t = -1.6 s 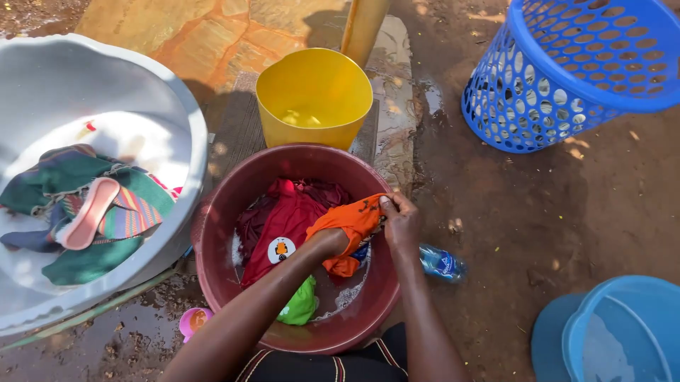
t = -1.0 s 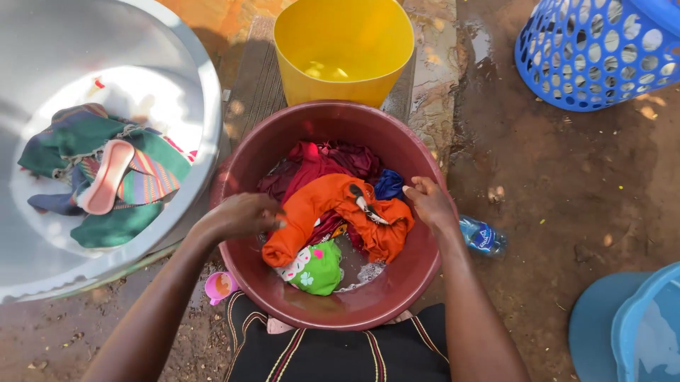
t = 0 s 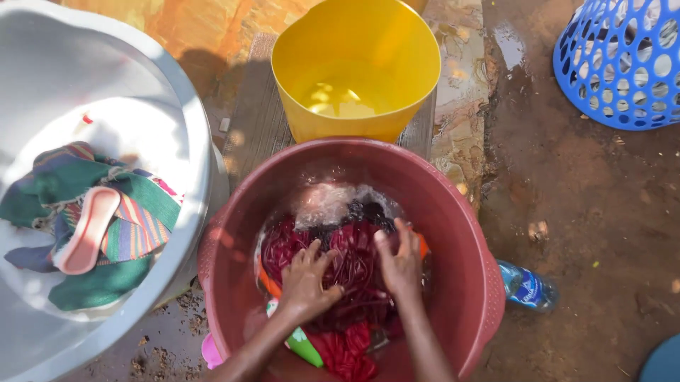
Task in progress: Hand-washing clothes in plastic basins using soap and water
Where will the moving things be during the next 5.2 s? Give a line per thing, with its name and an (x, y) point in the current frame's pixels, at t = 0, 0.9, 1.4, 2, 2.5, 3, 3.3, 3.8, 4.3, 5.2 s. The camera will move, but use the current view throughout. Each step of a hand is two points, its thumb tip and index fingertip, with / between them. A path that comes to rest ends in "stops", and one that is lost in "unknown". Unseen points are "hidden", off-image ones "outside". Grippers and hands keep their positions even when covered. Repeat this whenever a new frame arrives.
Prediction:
orange printed garment: (421, 247) (415, 241) (387, 230) (401, 233) (413, 204) (380, 220) (370, 225) (392, 235) (372, 229) (390, 209)
bundle of colourful clothes: (342, 281) (338, 277) (333, 279) (332, 252) (336, 237) (339, 258) (338, 290) (354, 286) (341, 266) (341, 261)
left hand: (336, 288)/(342, 261) (331, 260)/(335, 248) (312, 221)/(295, 229) (327, 295)/(337, 253) (347, 215)/(337, 212) (350, 288)/(329, 285) (345, 292)/(333, 291) (332, 277)/(323, 258) (334, 275)/(331, 233) (343, 235)/(335, 213)
right hand: (386, 231)/(397, 225) (371, 231)/(382, 241) (368, 239)/(382, 228) (365, 243)/(369, 228) (381, 214)/(380, 223) (367, 281)/(383, 274) (365, 277)/(376, 266) (414, 240)/(407, 228) (337, 270)/(357, 239) (363, 260)/(371, 239)

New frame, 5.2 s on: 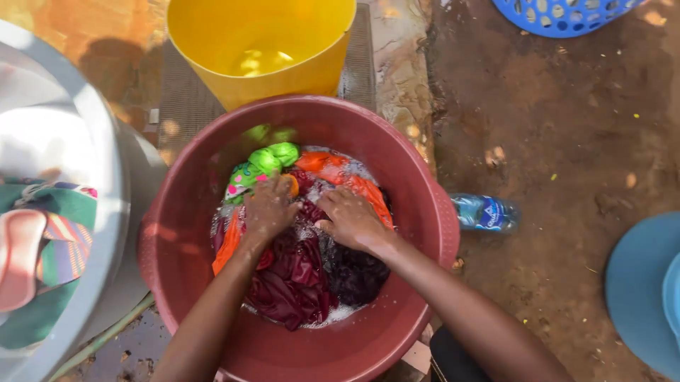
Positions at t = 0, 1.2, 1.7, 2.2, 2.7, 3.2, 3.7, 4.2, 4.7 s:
clear plastic bottle with blue label: (481, 213) (486, 231) (543, 303) (524, 210) (322, 233) (329, 242) (318, 266) (312, 268) (389, 200)
blue bottle cap: hidden (528, 176) (557, 256) (503, 231) (406, 186) (420, 197) (388, 222) (407, 192) (468, 144)
left hand: (303, 212)/(290, 193) (291, 219)/(280, 186) (290, 212)/(284, 179) (333, 197)/(327, 175) (337, 256)/(331, 190) (325, 283)/(344, 203) (315, 304)/(325, 228) (318, 289)/(318, 219) (313, 196)/(291, 151)
right hand: (322, 233)/(328, 210) (492, 240)/(493, 232) (531, 302)/(553, 310) (525, 207)/(516, 139) (415, 176)/(408, 168) (430, 200)/(415, 187) (395, 230)/(381, 195) (406, 189)/(392, 181) (433, 149)/(430, 134)

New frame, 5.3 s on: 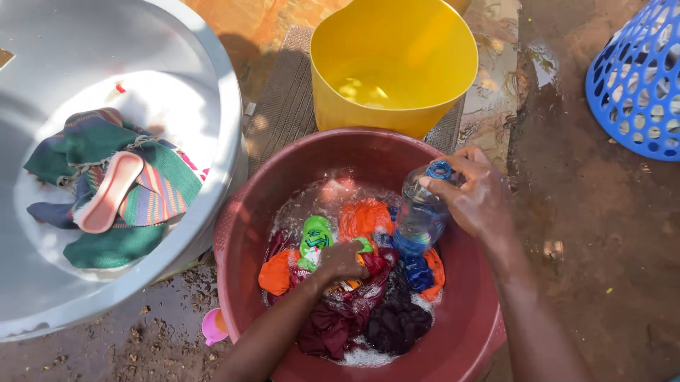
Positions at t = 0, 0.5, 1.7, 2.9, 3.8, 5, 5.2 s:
blue bottle cap: (523, 209) (491, 192) (468, 185) (463, 193) (448, 194) (436, 193) (436, 196)
left hand: (364, 272)/(360, 251) (331, 169)/(346, 171) (308, 198)/(315, 197) (318, 184)/(325, 184) (294, 193)/(295, 198) (372, 137)/(378, 160) (444, 132)/(441, 162)
right hand: (427, 183)/(434, 168) (447, 188)/(460, 168) (432, 184)/(441, 164) (428, 190)/(432, 169) (419, 193)/(422, 172) (408, 194)/(410, 173) (403, 193)/(410, 177)

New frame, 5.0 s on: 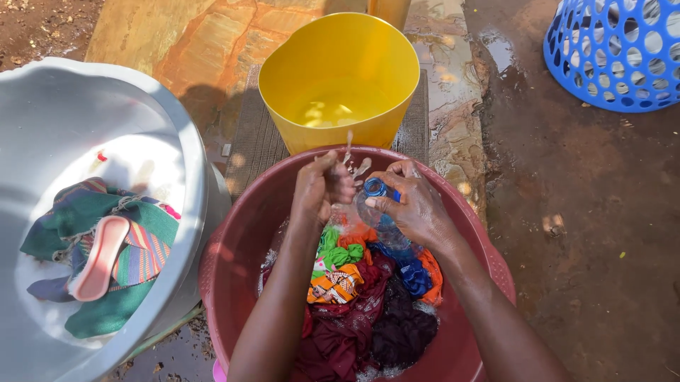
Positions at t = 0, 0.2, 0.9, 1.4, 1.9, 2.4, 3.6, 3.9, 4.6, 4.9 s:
clear plastic bottle with blue label: (384, 220) (382, 219) (385, 229) (386, 225) (388, 226) (391, 204) (255, 216) (250, 207) (264, 197) (267, 202)
blue bottle cap: (395, 195) (395, 197) (394, 206) (395, 202) (395, 200) (448, 180) (410, 239) (411, 240) (412, 242) (394, 239)
left hand: (328, 155)/(338, 175) (377, 137)/(383, 164) (316, 171)/(329, 186) (321, 155)/(337, 168) (322, 164)/(339, 181) (405, 248)/(355, 169) (296, 241)/(318, 218) (305, 240)/(318, 217) (319, 234)/(331, 211) (321, 235)/(340, 210)
right hand: (367, 202)/(367, 181) (363, 202)/(369, 185) (368, 210)/(367, 187) (367, 209)/(369, 185) (368, 210)/(370, 186) (403, 182)/(403, 157) (401, 247)/(411, 235) (403, 243)/(408, 237) (407, 237)/(409, 241) (390, 233)/(388, 232)

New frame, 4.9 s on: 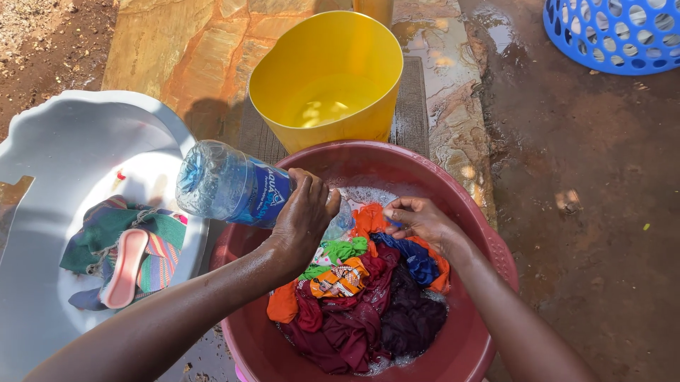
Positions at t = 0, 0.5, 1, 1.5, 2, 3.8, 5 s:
clear plastic bottle with blue label: (260, 193) (263, 211) (287, 220) (298, 231) (321, 228) hidden (675, 285)
blue bottle cap: (394, 222) (403, 220) (384, 192) (390, 200) (402, 189) hidden hidden
orange printed garment: (371, 222) (371, 222) (371, 222) (371, 222) (371, 222) (371, 222) (377, 242)
left hand: (314, 220)/(332, 195) (302, 227)/(323, 197) (309, 231)/(326, 175) (320, 248)/(331, 193) (332, 240)/(338, 181) (338, 250)/(323, 238) (331, 239)/(313, 239)
right hand: (390, 215)/(389, 215) (394, 212)/(394, 211) (386, 198)/(382, 189) (390, 187)/(390, 186) (406, 169)/(402, 184) unknown

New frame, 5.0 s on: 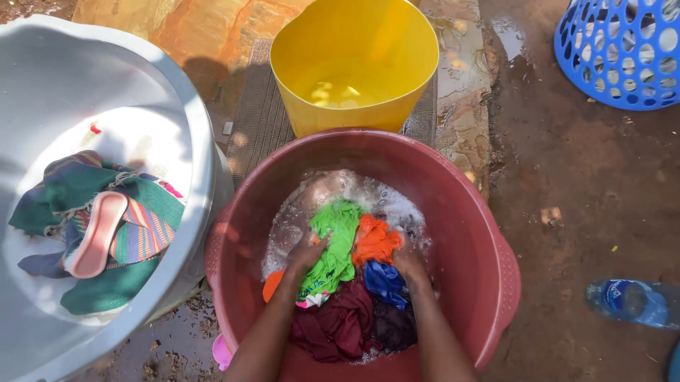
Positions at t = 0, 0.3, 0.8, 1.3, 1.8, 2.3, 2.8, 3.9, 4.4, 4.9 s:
orange printed garment: (375, 241) (391, 234) (363, 205) (379, 184) (398, 279) (369, 299) (397, 321) (355, 325) (350, 322) (374, 322)
bundle of colourful clothes: (342, 281) (350, 278) (344, 261) (349, 256) (353, 273) (350, 285) (345, 277) (346, 278) (349, 279) (369, 275)
left hand: (328, 232)/(305, 229) (337, 240)/(325, 237) (352, 268)/(329, 224) (340, 206)/(326, 210) (333, 277)/(323, 287) (350, 251)/(337, 239) (303, 264)/(309, 263) (339, 281)/(332, 260) (281, 290)/(269, 266) (263, 274)/(234, 261)
right hand: (381, 243)/(397, 232) (395, 237)/(390, 232) (348, 240)/(372, 213) (371, 206)/(384, 204) (397, 236)/(402, 234) (365, 248)/(382, 239) (395, 261)/(400, 248) (362, 282)/(352, 250) (428, 261)/(440, 227) (503, 277)/(521, 268)

